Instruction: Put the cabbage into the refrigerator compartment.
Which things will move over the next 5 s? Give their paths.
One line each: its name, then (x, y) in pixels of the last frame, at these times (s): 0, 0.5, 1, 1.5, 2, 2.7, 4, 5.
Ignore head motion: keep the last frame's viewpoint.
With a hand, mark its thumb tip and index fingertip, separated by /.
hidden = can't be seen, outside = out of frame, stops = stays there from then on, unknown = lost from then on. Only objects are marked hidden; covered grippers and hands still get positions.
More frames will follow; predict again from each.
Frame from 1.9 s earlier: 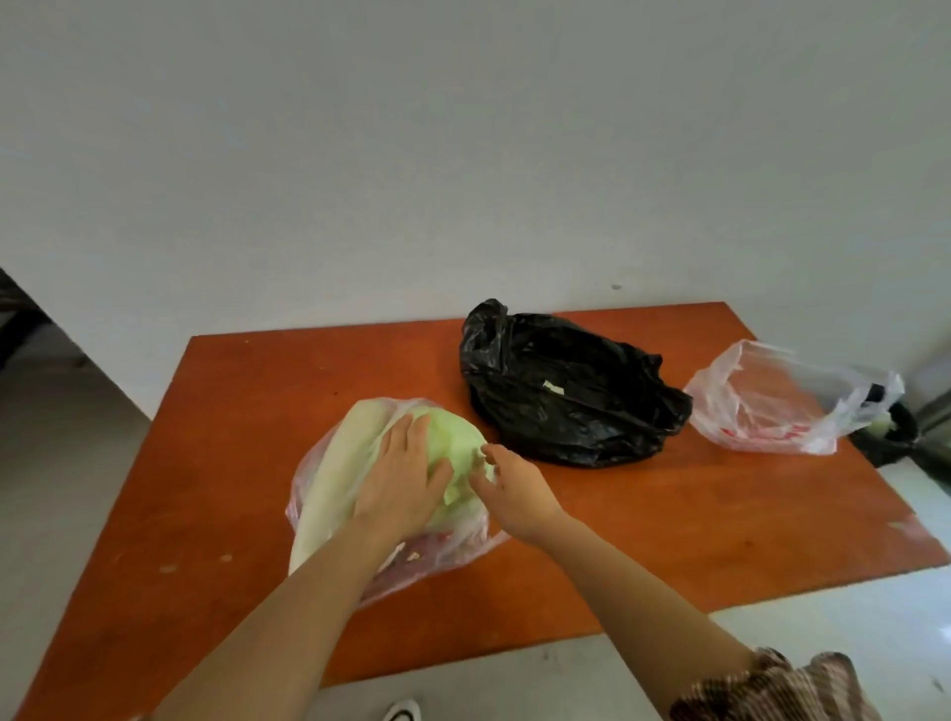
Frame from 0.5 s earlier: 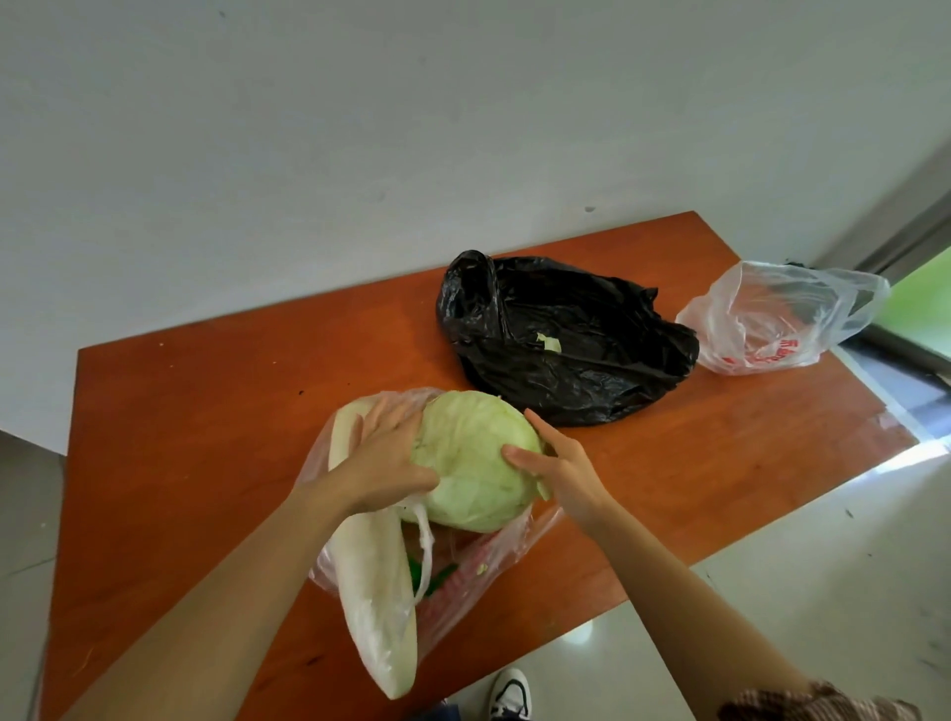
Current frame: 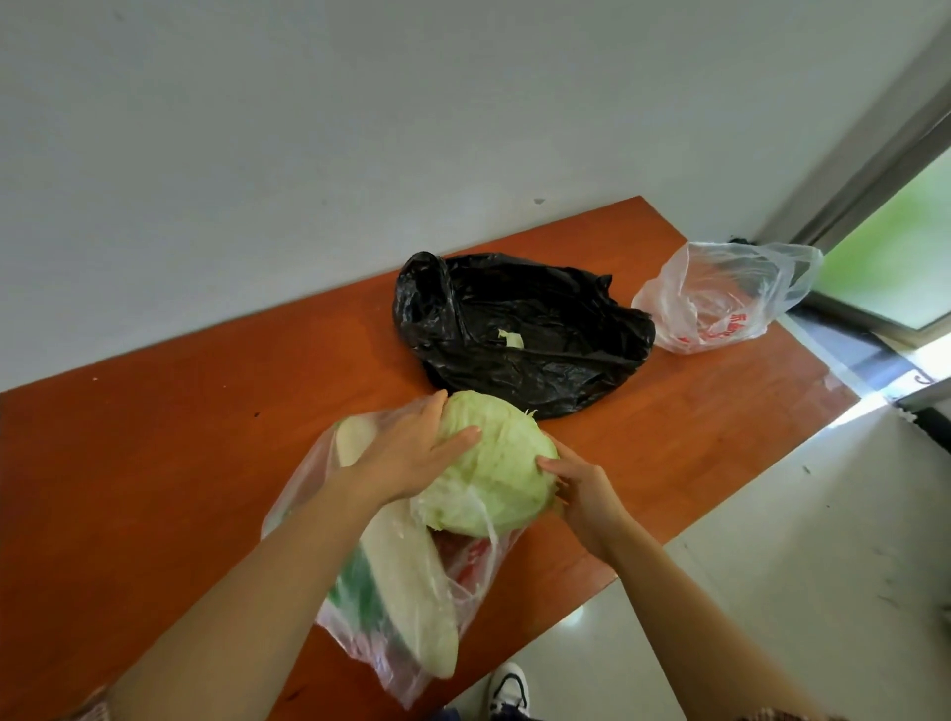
green cabbage: (486, 462) (484, 451) (572, 370) outside hidden hidden hidden hidden
left hand: (482, 428)/(447, 395) (487, 411)/(478, 409) (570, 341)/(541, 324) outside unknown
right hand: (535, 465)/(524, 433) (517, 406)/(529, 417) (614, 332)/(630, 312) outside unknown

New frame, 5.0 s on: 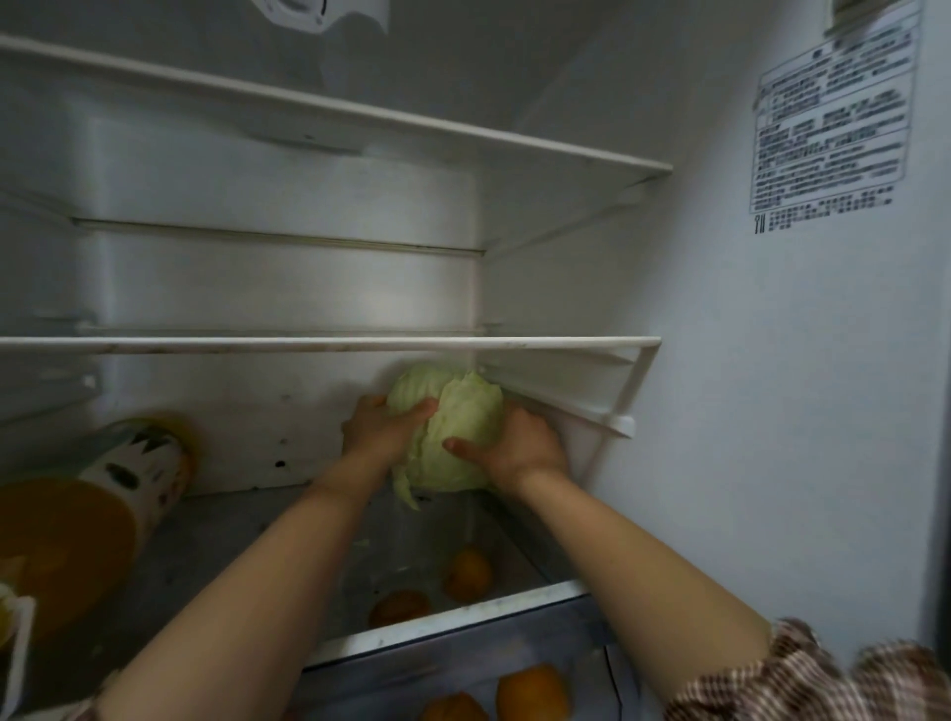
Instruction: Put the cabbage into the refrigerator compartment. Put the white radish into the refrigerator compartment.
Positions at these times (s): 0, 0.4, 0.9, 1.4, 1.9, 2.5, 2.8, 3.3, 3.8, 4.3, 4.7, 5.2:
left hand: (445, 393)/(403, 405) (426, 412)/(394, 404) outside/(315, 662) unknown
right hand: (437, 440)/(478, 410) (454, 450)/(491, 413) outside/(502, 612) unknown

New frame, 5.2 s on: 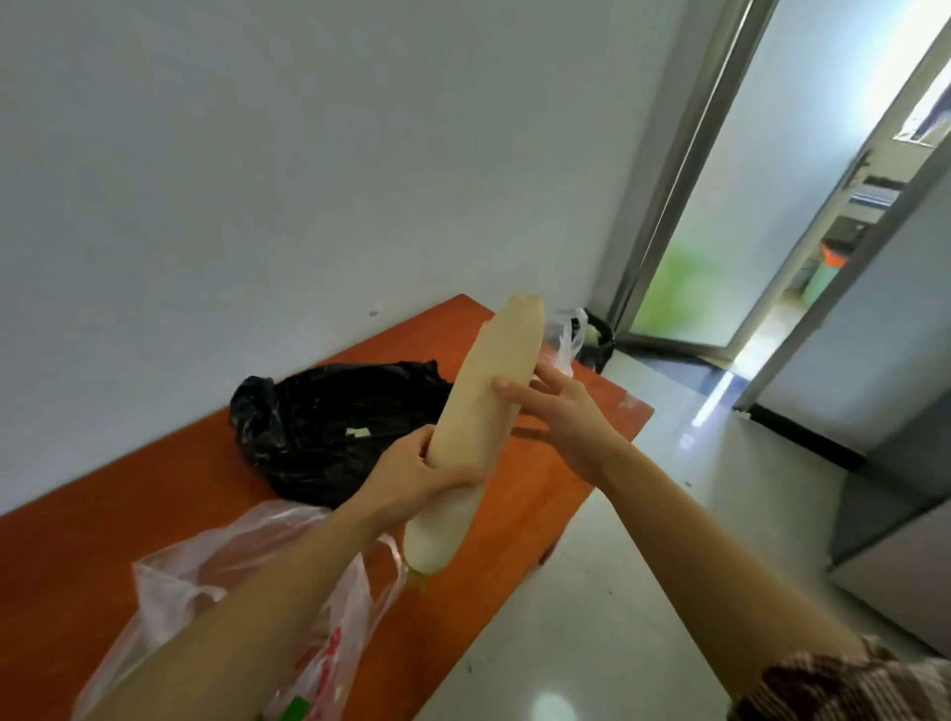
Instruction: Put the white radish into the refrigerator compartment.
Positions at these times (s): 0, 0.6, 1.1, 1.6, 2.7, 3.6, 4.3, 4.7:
white radish: (474, 431) outside outside outside outside outside outside outside
left hand: (488, 473)/(468, 439) outside outside outside outside outside outside outside
right hand: (496, 386)/(499, 358) outside outside outside outside outside outside outside

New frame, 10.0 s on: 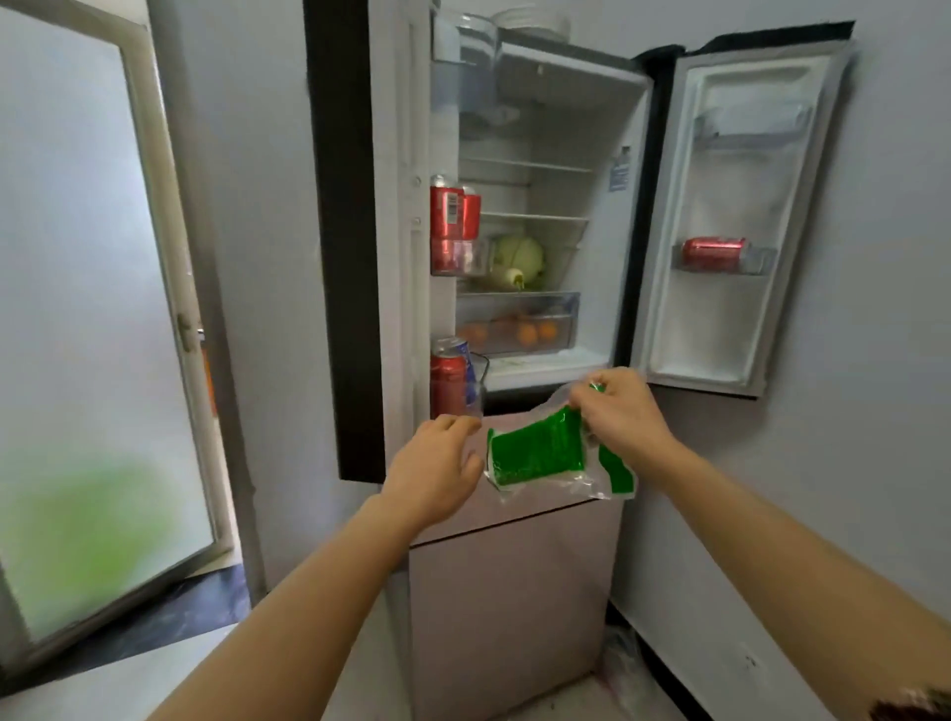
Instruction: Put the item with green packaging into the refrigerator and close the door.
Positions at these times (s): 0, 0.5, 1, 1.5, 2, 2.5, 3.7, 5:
red cola can: (716, 253) (716, 253) (716, 253) (716, 253) (716, 253) (716, 253) (716, 253) (677, 248)
green food packet: (550, 449) (618, 329) (593, 274) (557, 264) (536, 275) (534, 277) (592, 281) (592, 281)
right-hinged refrigerator door: (736, 220) (736, 220) (736, 220) (736, 220) (736, 220) (736, 220) (736, 220) (669, 240)
left-hinged refrigerator door: (394, 238) (394, 238) (394, 238) (394, 238) (394, 238) (394, 238) (394, 238) (401, 262)
left hand: (480, 445)/(480, 411) (566, 344)/(556, 331) (544, 300)/(534, 288) (513, 293)/(506, 304) (518, 282)/(506, 280) (515, 282)/(498, 267) (560, 364)/(536, 341) (573, 373)/(547, 353)
right hand: (577, 394)/(585, 412) (642, 301)/(642, 309) (610, 262)/(614, 266) (572, 260)/(568, 263) (532, 277)/(541, 276) (525, 289)/(541, 284) (653, 338)/(653, 327) (680, 277)/(678, 239)

